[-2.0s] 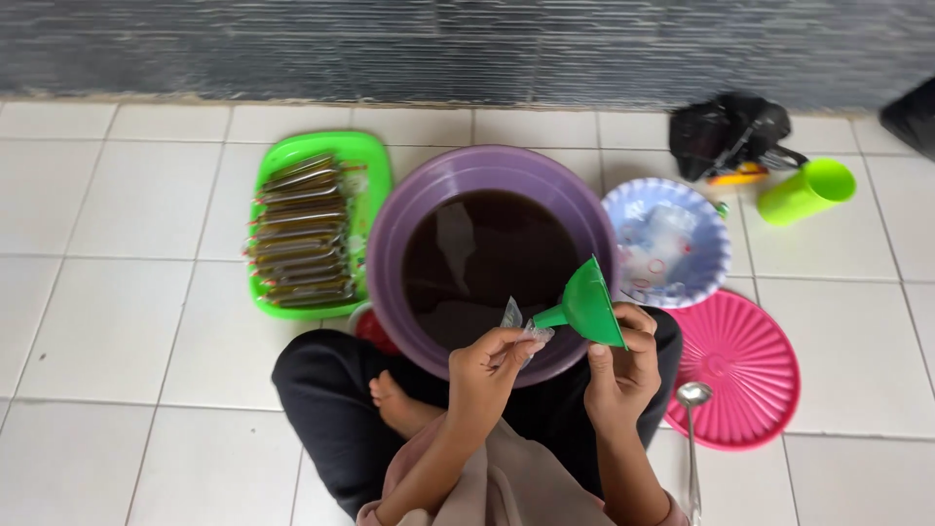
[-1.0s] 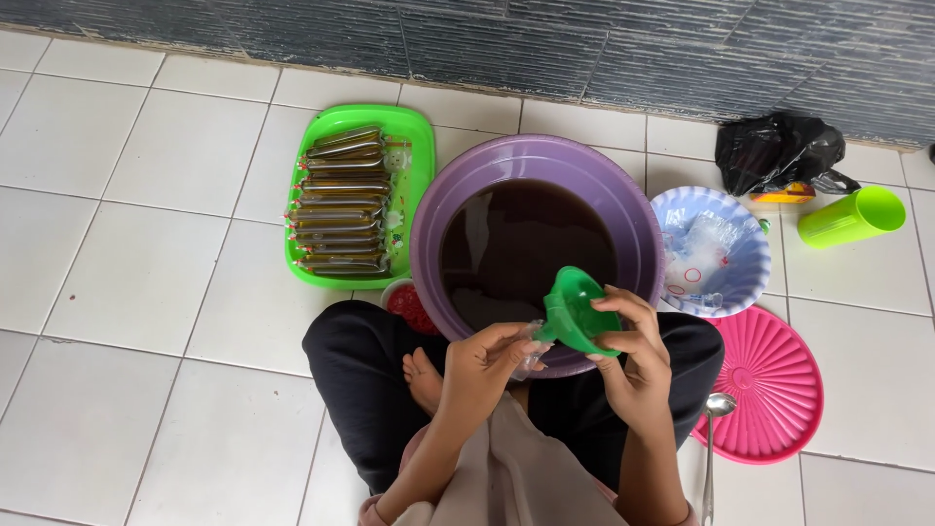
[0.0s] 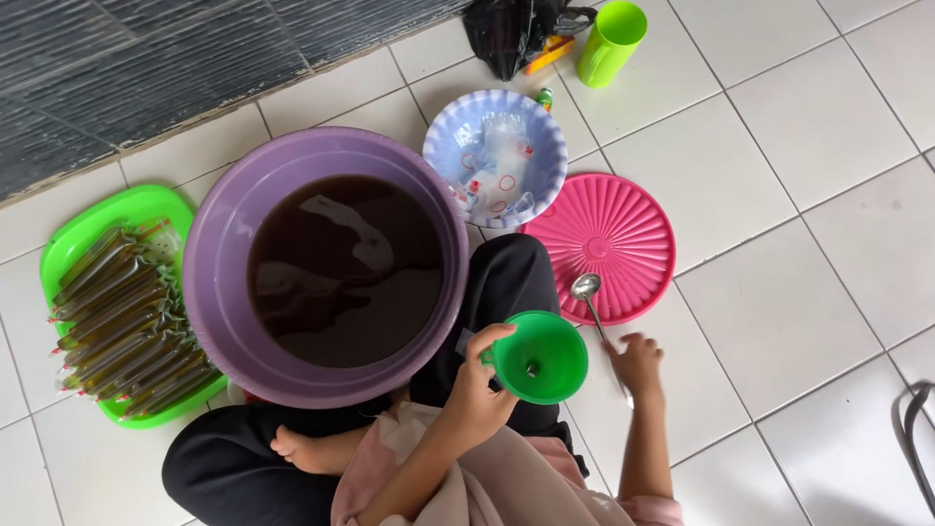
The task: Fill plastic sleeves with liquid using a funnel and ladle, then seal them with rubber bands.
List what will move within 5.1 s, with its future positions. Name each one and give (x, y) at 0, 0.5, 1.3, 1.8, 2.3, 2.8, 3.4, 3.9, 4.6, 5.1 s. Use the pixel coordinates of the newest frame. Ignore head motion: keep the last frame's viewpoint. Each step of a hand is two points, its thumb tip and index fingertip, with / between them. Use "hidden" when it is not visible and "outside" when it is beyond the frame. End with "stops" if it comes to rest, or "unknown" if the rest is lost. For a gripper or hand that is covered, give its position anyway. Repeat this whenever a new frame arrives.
green plastic funnel: (539, 358) (268, 455) (299, 471) (316, 440) (335, 367) (328, 343) (278, 360) (256, 390) (315, 365) (329, 359)
metal ladle: (603, 333) (594, 230) (381, 220) (388, 308) (368, 277) (354, 324) (336, 249) (431, 240) (376, 281) (344, 329)
clear plastic sleeve: (467, 343) (344, 491) hidden hidden (354, 424) (341, 404) (305, 428) (280, 454) (312, 430) (331, 415)
left hand: (523, 382)/(506, 331) (233, 484)/(281, 394) (321, 501)/(269, 459) (327, 471)/(287, 424) (354, 394)/(303, 354) (339, 360)/(276, 325) (302, 386)/(227, 352) (277, 413)/(202, 374) (334, 391)/(276, 352) (334, 378)/(275, 334)
right hand: (606, 341)/(625, 338) (595, 260)/(600, 269) (384, 217)/(400, 208) (392, 302)/(403, 295) (391, 263)/(399, 255) (387, 307)/(392, 294) (389, 250)/(398, 236) (443, 233)/(446, 223) (392, 269)/(406, 265) (369, 311)/(381, 298)

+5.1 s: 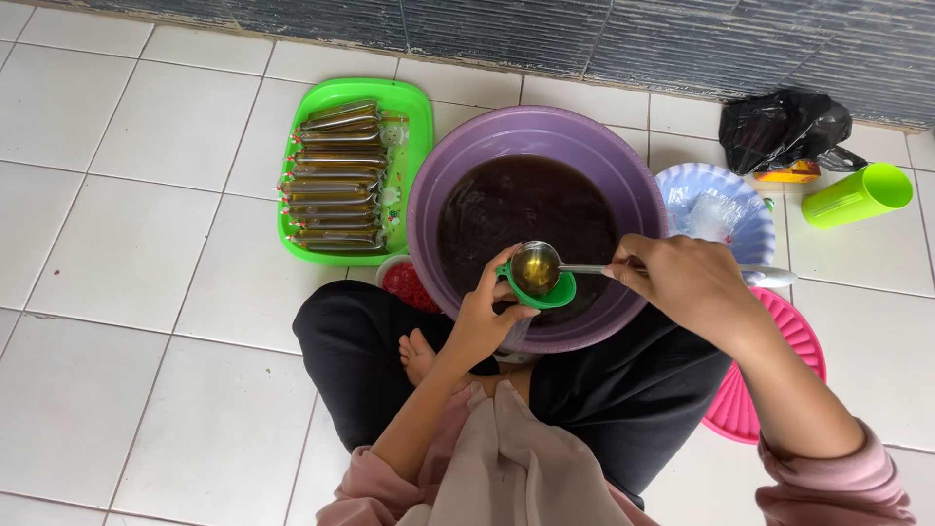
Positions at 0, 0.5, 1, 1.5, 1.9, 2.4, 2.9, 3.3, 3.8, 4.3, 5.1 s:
green plastic funnel: (544, 291) (528, 257) (517, 242) (512, 238) (501, 228) (521, 234) (531, 243) (526, 240) (531, 245) (525, 240) (545, 240)
metal ladle: (614, 270) (617, 265) (616, 231) (592, 284) (635, 246) (656, 205) (616, 232) (621, 236) (626, 230) (639, 222) (606, 266)
clear plastic sleeve: (514, 336) (505, 327) (499, 312) (492, 297) (489, 292) (501, 281) (505, 297) (503, 297) (506, 299) (507, 301) hidden
left hand: (536, 308)/(515, 245) (523, 286)/(499, 219) (513, 272)/(486, 205) (511, 264)/(484, 202) (505, 261)/(469, 199) (523, 269)/(493, 203) (530, 270)/(501, 199) (528, 267)/(496, 196) (530, 269)/(500, 199) (527, 271)/(497, 202) (531, 248)/(514, 185)
right hand: (618, 272)/(624, 270) (626, 274)/(642, 259) (621, 237)/(633, 233) (594, 279)/(600, 278) (635, 245)/(637, 245) (652, 200)/(667, 200) (610, 230)/(629, 222) (617, 232)/(636, 224) (620, 230)/(640, 222) (640, 219)/(655, 211) (583, 256)/(588, 241)

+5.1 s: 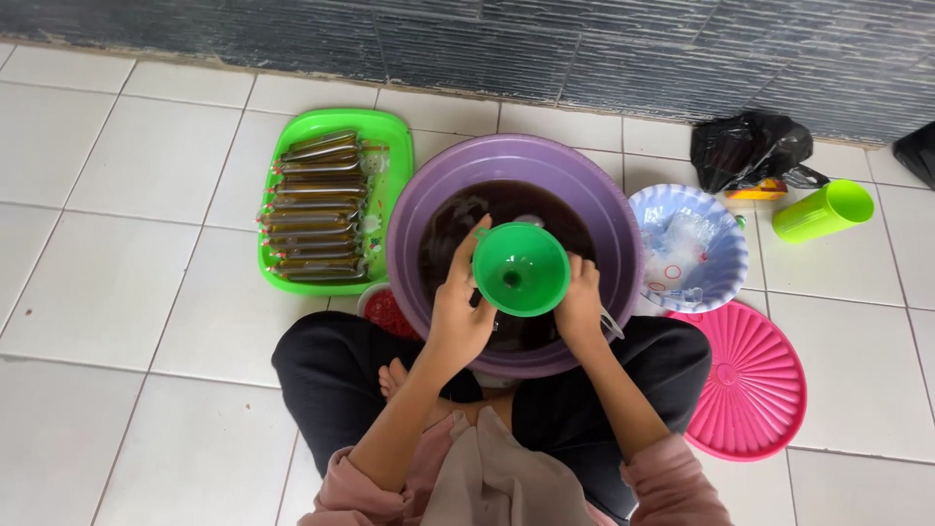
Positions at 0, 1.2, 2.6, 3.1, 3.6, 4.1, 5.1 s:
green plastic funnel: (520, 269) (862, 365) (715, 440) stops
metal ladle: (584, 289) (730, 426) stops
clear plastic sleeve: hidden hidden (645, 313) (528, 333) (509, 344) (543, 355) (544, 340)
left hand: (504, 279)/(485, 219) (798, 366)/(805, 365) (723, 308)/(726, 278) (554, 318)/(558, 300) (529, 317)/(533, 302) (574, 314)/(563, 310) (557, 302)/(548, 321)
right hand: (563, 279)/(567, 263) (871, 403)/(874, 405) (677, 298)/(674, 290) (549, 299)/(530, 293) (523, 303)/(514, 301) (575, 287)/(564, 272) (532, 353)/(546, 337)

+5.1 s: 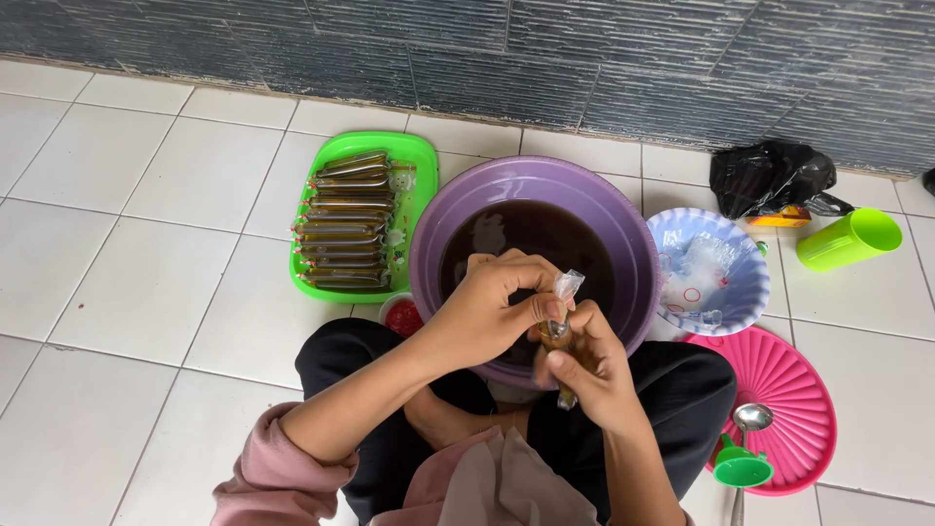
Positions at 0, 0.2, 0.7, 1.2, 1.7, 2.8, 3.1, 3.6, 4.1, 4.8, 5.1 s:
clear plastic sleeve: (558, 342) (551, 352) (551, 368) (548, 377) (501, 363) (345, 334) (346, 338) (364, 359) (386, 370) (439, 368) (532, 338)
red rubber band: hidden hidden hidden hidden hidden hidden hidden hidden hidden (465, 305) (554, 260)
left hand: (571, 304)/(563, 322) (571, 315)/(555, 330) (570, 339)/(556, 355) (565, 341)/(561, 356) (488, 295)/(505, 316) (321, 299)/(329, 316) (329, 303)/(337, 318) (344, 321)/(354, 331) (362, 326)/(372, 339) (448, 307)/(452, 318) (504, 277)/(512, 285)
right hand: (546, 355)/(561, 341) (568, 344)/(527, 335) (570, 368)/(531, 353) (556, 383)/(531, 354) (520, 344)/(484, 371) (401, 301)/(400, 311) (407, 318)/(407, 321) (409, 328)/(410, 332) (403, 316)/(405, 324) (498, 287)/(507, 296) (635, 213)/(636, 248)

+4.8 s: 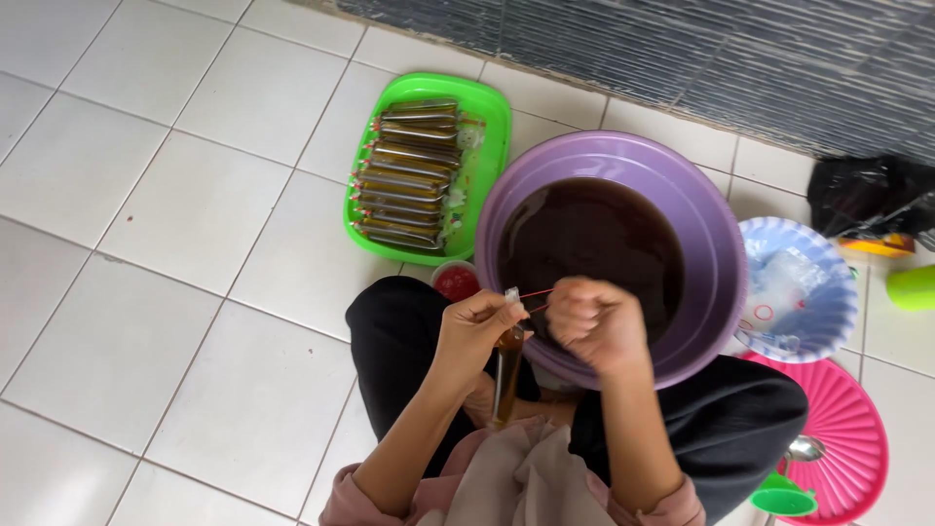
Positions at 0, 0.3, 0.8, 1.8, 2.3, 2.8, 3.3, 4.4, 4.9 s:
clear plastic sleeve: (508, 365) (616, 353) (745, 481) (724, 475) (750, 426) (712, 311) (647, 317) (612, 361) (656, 350)
red rubber band: (536, 298) (663, 277) (660, 321) (654, 402) (647, 376) (640, 363) (618, 341) (625, 348) (643, 367)
left hand: (527, 302)/(529, 314) (598, 283)/(602, 292) (750, 372)/(735, 379) (727, 387)/(707, 393) (702, 360)/(676, 374) (669, 346)/(678, 358) (638, 337)/(660, 357) (604, 329)/(608, 342) (668, 345)/(668, 349)
right hand: (577, 286)/(584, 296) (781, 245)/(768, 283) (680, 395)/(663, 409) (629, 409)/(616, 437) (615, 399)/(596, 427) (635, 387)/(623, 353) (605, 356)/(601, 359) (667, 360)/(639, 324) (641, 362)/(636, 361)

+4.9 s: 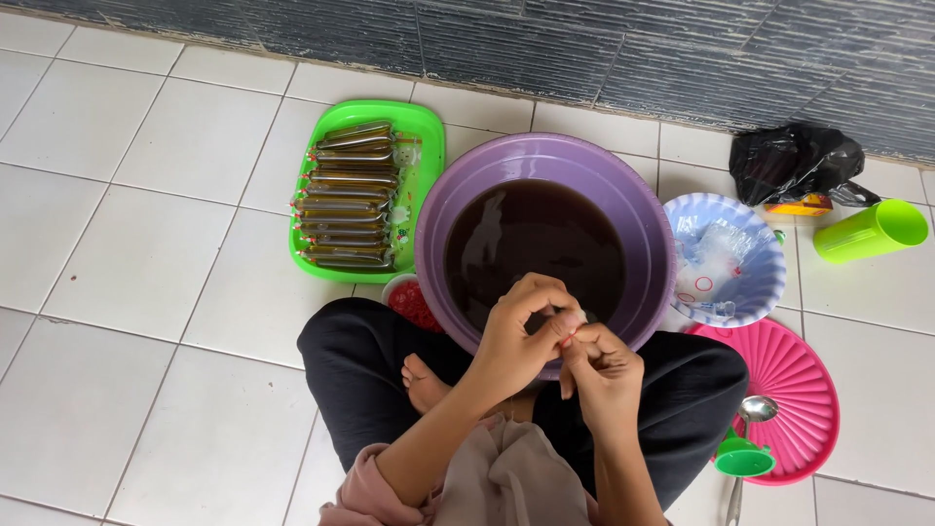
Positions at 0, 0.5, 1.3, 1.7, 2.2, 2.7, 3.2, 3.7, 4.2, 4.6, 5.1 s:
clear plastic sleeve: (571, 324) (549, 346) (551, 366) (546, 362) (570, 345) (571, 342) (554, 344) (553, 361) (544, 394) (546, 356) (531, 379)
red rubber band: (565, 343) hidden hidden hidden (564, 337) (574, 339) (577, 319) (557, 353) (557, 366) (555, 343) (543, 358)
left hand: (576, 318)/(577, 321) (581, 327)/(557, 332) (573, 348)/(587, 337) (576, 347)/(564, 347) (558, 327)/(554, 333) (570, 360)/(582, 363) (547, 335)/(548, 319) (545, 343)/(538, 316) (557, 348)/(556, 319) (549, 335)/(557, 325) (545, 346)/(541, 351)
right hand: (564, 339)/(559, 339) (561, 342)/(573, 336) (574, 341)/(571, 334) (576, 343)/(567, 325) (608, 344)/(625, 330) (586, 317)/(597, 283) (560, 328)/(608, 314) (571, 349)/(583, 337) (578, 352)/(589, 366) (571, 334)/(600, 357) (561, 354)/(567, 357)

